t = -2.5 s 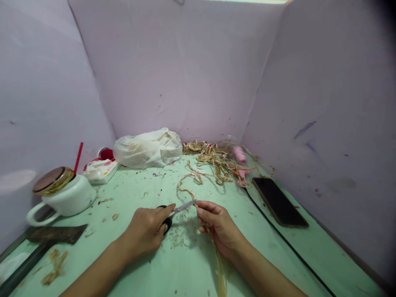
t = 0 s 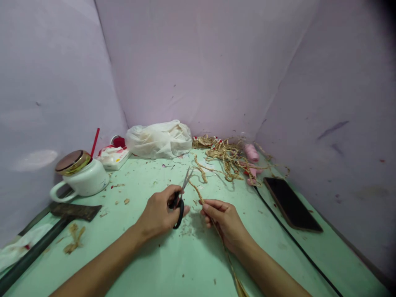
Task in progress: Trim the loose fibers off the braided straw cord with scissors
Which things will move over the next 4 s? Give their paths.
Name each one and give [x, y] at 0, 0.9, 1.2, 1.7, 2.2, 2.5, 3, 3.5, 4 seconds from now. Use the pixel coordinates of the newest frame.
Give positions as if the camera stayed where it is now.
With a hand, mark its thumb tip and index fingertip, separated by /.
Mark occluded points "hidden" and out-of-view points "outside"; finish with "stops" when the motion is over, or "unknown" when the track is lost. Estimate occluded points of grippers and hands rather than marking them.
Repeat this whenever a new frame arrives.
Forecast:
black-handled scissors: [181, 196] [186, 206] [185, 206] [183, 202] [181, 192] [189, 205] [190, 209] [192, 211] [183, 199]
braided straw cord: [202, 201] [209, 196] [209, 197] [210, 198] [208, 201] [208, 200] [200, 207] [201, 203] [202, 209]
left hand: [187, 208]/[185, 196] [175, 216]/[189, 200] [175, 216]/[190, 201] [173, 212]/[191, 201] [179, 207]/[183, 194] [178, 218]/[190, 198] [181, 227]/[193, 201] [182, 231]/[195, 205] [191, 213]/[189, 199]
right hand: [201, 205]/[200, 204] [208, 199]/[205, 197] [208, 200]/[205, 197] [210, 198]/[206, 193] [207, 201]/[201, 197] [209, 201]/[202, 197] [201, 209]/[193, 205] [200, 209]/[197, 220] [203, 205]/[197, 200]

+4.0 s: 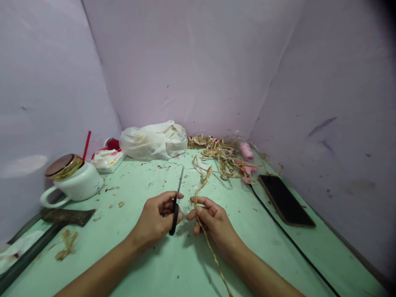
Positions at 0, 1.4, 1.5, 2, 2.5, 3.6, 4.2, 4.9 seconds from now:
black-handled scissors: [176, 200] [196, 211] [196, 211] [199, 214] [190, 208] [185, 208] [178, 197] [173, 197]
braided straw cord: [196, 210] [206, 210] [202, 210] [204, 210] [195, 217] [199, 206] [197, 210] [192, 210]
left hand: [184, 214]/[183, 200] [201, 229]/[196, 206] [203, 231]/[197, 208] [200, 235]/[198, 211] [199, 220]/[191, 203] [172, 221]/[186, 199] [182, 210]/[182, 198] [183, 204]/[178, 195]
right hand: [196, 206]/[191, 201] [207, 193]/[204, 196] [203, 194]/[202, 197] [204, 198]/[204, 200] [192, 216]/[195, 210] [197, 210]/[192, 207] [198, 217]/[192, 197] [193, 210]/[186, 217]

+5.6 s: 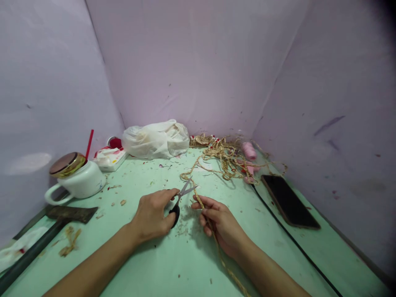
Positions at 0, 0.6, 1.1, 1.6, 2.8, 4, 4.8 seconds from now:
black-handled scissors: [178, 198] [182, 202] [180, 202] [176, 197] [170, 193] [173, 195] [180, 204]
braided straw cord: [200, 202] [196, 205] [197, 206] [198, 203] [194, 206] [202, 202] [205, 196]
left hand: [171, 211]/[180, 194] [171, 217]/[184, 195] [166, 212]/[182, 196] [167, 209]/[180, 193] [179, 196]/[177, 191] [170, 206]/[175, 192] [170, 213]/[183, 198]
right hand: [200, 213]/[193, 199] [200, 218]/[194, 211] [203, 220]/[197, 215] [202, 215]/[194, 201] [199, 217]/[187, 206] [201, 205]/[197, 201] [206, 200]/[201, 194]

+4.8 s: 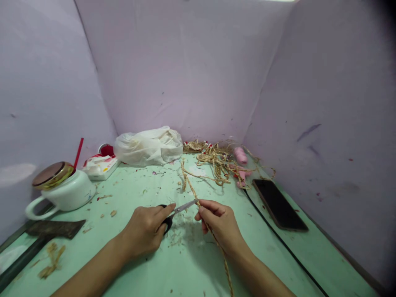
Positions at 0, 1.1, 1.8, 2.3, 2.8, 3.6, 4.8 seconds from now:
black-handled scissors: [173, 213] [172, 210] [163, 202] [170, 211] [171, 208] [166, 202] [170, 203]
braided straw cord: [198, 203] [198, 200] [172, 228] [179, 232] [181, 227] [179, 222] [178, 229]
left hand: [162, 222]/[176, 206] [158, 222]/[175, 206] [170, 209]/[169, 198] [181, 222]/[175, 206] [183, 218]/[175, 204] [174, 210]/[169, 199] [177, 211]/[172, 200]
right hand: [198, 207]/[194, 201] [203, 208]/[196, 200] [183, 262]/[178, 259] [175, 254]/[179, 256] [177, 244]/[185, 232] [183, 241]/[178, 225] [177, 248]/[176, 246]

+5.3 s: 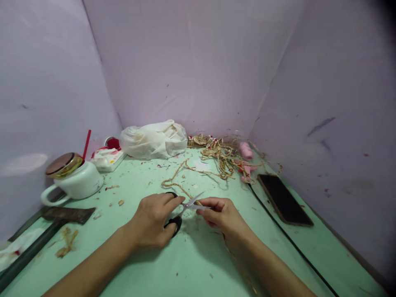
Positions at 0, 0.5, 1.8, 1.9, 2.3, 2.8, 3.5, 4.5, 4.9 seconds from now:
black-handled scissors: [184, 207] [185, 210] [166, 195] [168, 196] [172, 198] [163, 190] [183, 207] [178, 206] [180, 208]
braided straw cord: [196, 203] [193, 208] [179, 223] [179, 221] [186, 219] [186, 211] [196, 208] stops
left hand: [172, 220]/[185, 200] [170, 223]/[186, 202] [176, 203]/[172, 192] [178, 204]/[173, 192] [183, 205]/[175, 194] [173, 193]/[165, 185] [169, 220]/[183, 200] [166, 219]/[182, 199] [168, 221]/[182, 202]
right hand: [196, 210]/[192, 207] [198, 220]/[191, 218] [188, 245]/[188, 244] [186, 246]/[183, 242] [183, 234]/[187, 230] [186, 219]/[185, 220] [197, 213]/[194, 207] stops

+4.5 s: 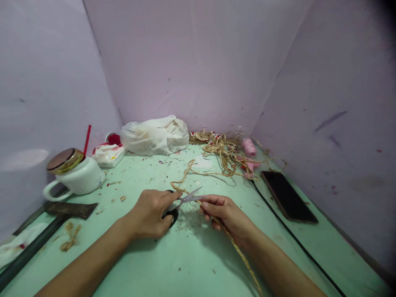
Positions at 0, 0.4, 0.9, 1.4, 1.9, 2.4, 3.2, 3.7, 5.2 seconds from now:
black-handled scissors: [180, 202] [183, 204] [183, 206] [180, 198] [180, 201] [177, 201] [167, 188] [162, 181] [180, 198]
braided straw cord: [199, 202] [198, 203] [197, 206] [198, 200] [197, 200] [196, 200] [191, 197] [184, 208] [206, 194]
left hand: [169, 214]/[184, 195] [170, 217]/[184, 198] [169, 218]/[185, 203] [170, 211]/[183, 196] [169, 214]/[181, 197] [164, 214]/[180, 202] [177, 188]/[174, 187] [175, 188]/[167, 178] [171, 209]/[186, 198]
right hand: [200, 206]/[196, 201] [201, 207]/[195, 202] [198, 209]/[193, 205] [201, 203]/[195, 198] [200, 203]/[194, 203] [199, 202]/[192, 202] [196, 201]/[191, 204] [192, 216]/[183, 220] [205, 202]/[205, 199]

